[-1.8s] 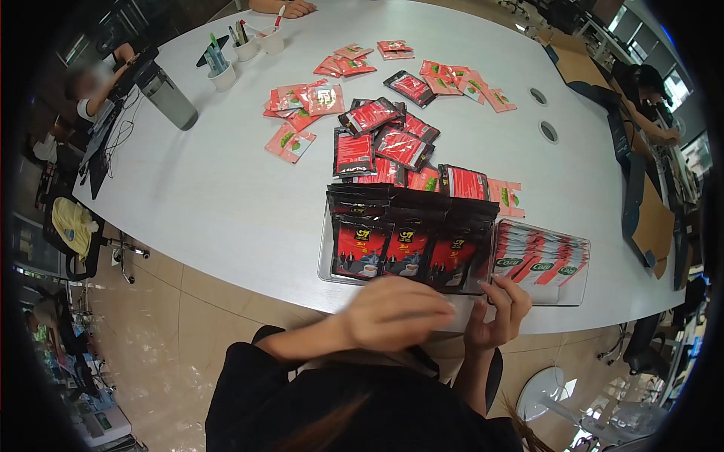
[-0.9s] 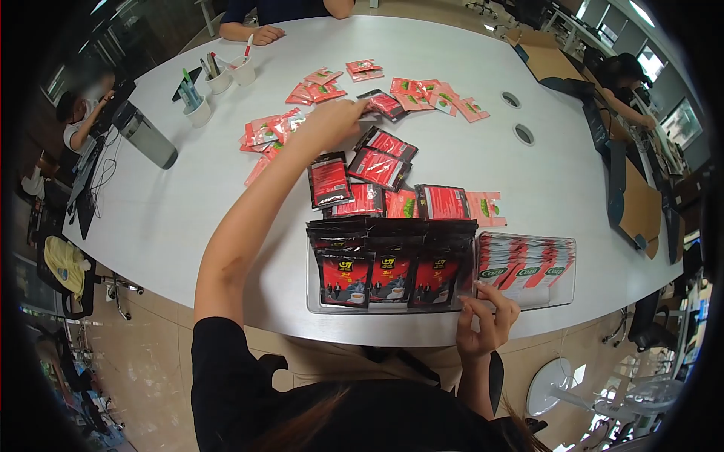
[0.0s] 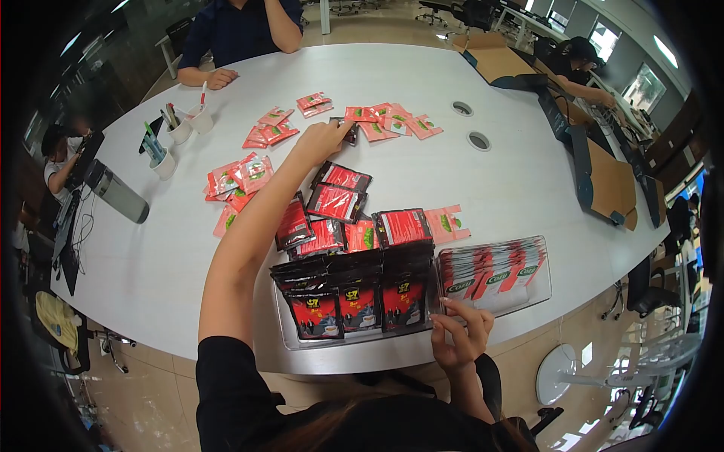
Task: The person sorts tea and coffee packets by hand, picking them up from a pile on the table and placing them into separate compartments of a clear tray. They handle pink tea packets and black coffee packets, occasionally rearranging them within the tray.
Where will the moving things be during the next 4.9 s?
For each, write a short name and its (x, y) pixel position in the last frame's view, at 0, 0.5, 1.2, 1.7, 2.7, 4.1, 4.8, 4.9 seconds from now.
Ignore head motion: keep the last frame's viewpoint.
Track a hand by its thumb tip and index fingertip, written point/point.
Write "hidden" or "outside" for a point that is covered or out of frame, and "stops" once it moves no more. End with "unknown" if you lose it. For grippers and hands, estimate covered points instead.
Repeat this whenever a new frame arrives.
black and red coffee packet: hidden (228, 153) (310, 330) (480, 278) (405, 296) (405, 296) hidden hidden
black and red coffee packet: hidden hidden hidden (215, 318) (240, 319) (269, 369) (436, 270) (436, 267)
black and red coffee packet: (345, 131) (242, 205) (244, 283) (250, 334) (260, 345) hidden (235, 322) (234, 321)
left hand: (339, 143)/(348, 120) (213, 183)/(216, 171) (304, 372)/(271, 340) (211, 325)/(205, 310) (232, 322)/(233, 303) (256, 368)/(236, 334) (222, 322)/(213, 301) (219, 322)/(211, 301)
right hand: (437, 320)/(437, 317) (437, 325)/(437, 321) (333, 392)/(355, 363) (483, 308)/(508, 280) (311, 350)/(325, 341) (300, 396)/(309, 372) (428, 313)/(453, 276) (424, 312)/(456, 274)

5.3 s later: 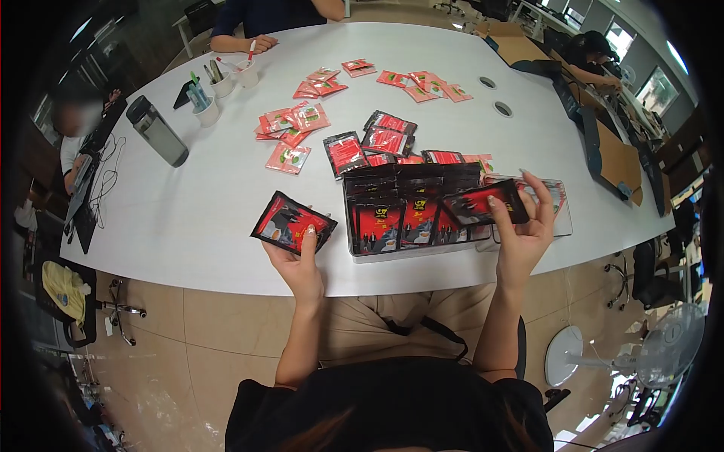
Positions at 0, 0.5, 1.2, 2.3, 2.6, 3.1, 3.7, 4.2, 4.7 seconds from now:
black and red coffee packet: (484, 205) (420, 224) stops
black and red coffee packet: (294, 224) (297, 225) (278, 242) (486, 214) (468, 217) (458, 215) stops
left hand: (307, 228)/(276, 212) (314, 226)/(294, 216) (297, 239)/(262, 232) outside/(454, 404) outside unknown
right hand: (489, 202)/(514, 177) (426, 239)/(430, 211) (400, 281)/(398, 234) (483, 217)/(504, 197) (469, 224)/(476, 192) (463, 234)/(440, 154) (467, 223)/(449, 155) (434, 255)/(445, 233) (422, 253)/(442, 237)

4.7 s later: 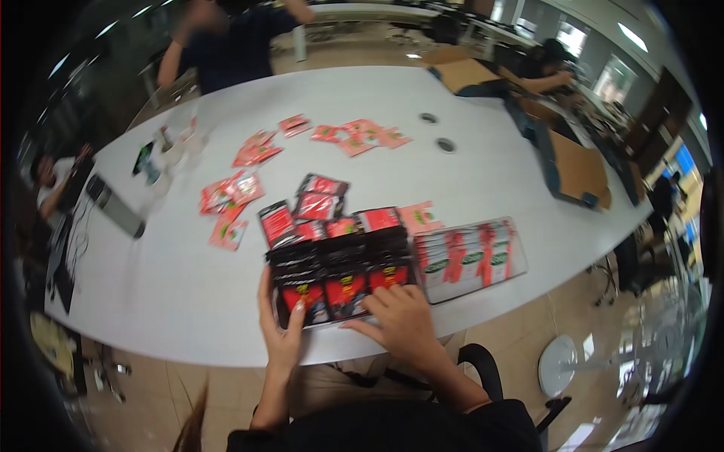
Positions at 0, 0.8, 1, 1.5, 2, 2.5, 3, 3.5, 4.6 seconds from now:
bunch of pink tea packets: (226, 191) (226, 191) (226, 191) (226, 191) (226, 191) (234, 189) (223, 196) (223, 196) (209, 213)
left hand: (299, 304)/(266, 268) (259, 316)/(239, 299) (248, 316)/(236, 299) (252, 326)/(235, 306) (230, 241)/(226, 224) (233, 198)/(233, 179) (235, 183)/(239, 166) (224, 200)/(223, 185) (214, 198)/(213, 198)
right hand: (349, 326)/(369, 308) (331, 325)/(333, 312) stops

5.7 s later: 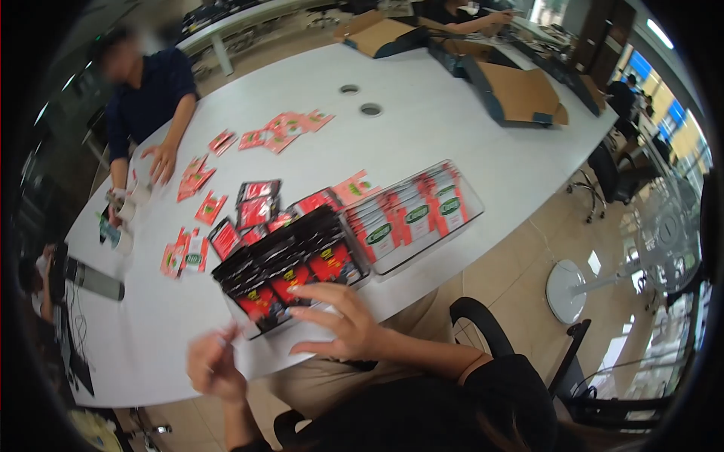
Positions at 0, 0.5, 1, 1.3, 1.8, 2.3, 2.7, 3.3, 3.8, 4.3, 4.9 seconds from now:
pink Cozy tea packet: hidden (361, 325) (431, 222) (383, 243) (381, 248) (376, 241) stops
pink Cozy tea packet: hidden (351, 339) (318, 318) (309, 319) (309, 318) (318, 311) (318, 314) (409, 229) (405, 228) (395, 225) (395, 225)
pink Cozy tea packet: hidden hidden hidden (306, 300) (320, 303) (318, 297) (323, 302) (331, 316) (333, 318) (337, 315) (350, 312)
left hand: (220, 339)/(214, 332) (346, 340)/(344, 317) (310, 324)/(309, 305) (312, 317)/(318, 300) (316, 324)/(323, 299) (333, 317)/(325, 304) (341, 322)/(333, 302) (336, 315)/(340, 300) (339, 316)/(343, 300) (343, 315)/(344, 298) (360, 321)/(353, 297)
right hand: (298, 343)/(294, 309) (389, 316)/(390, 309) (438, 228)/(445, 209) (398, 239)/(398, 223) (390, 274)/(397, 261) (378, 276)/(378, 256) (352, 308)/(351, 289) (439, 215)/(422, 210) (411, 253)/(415, 246) (401, 265)/(395, 241) (367, 302)/(359, 288)

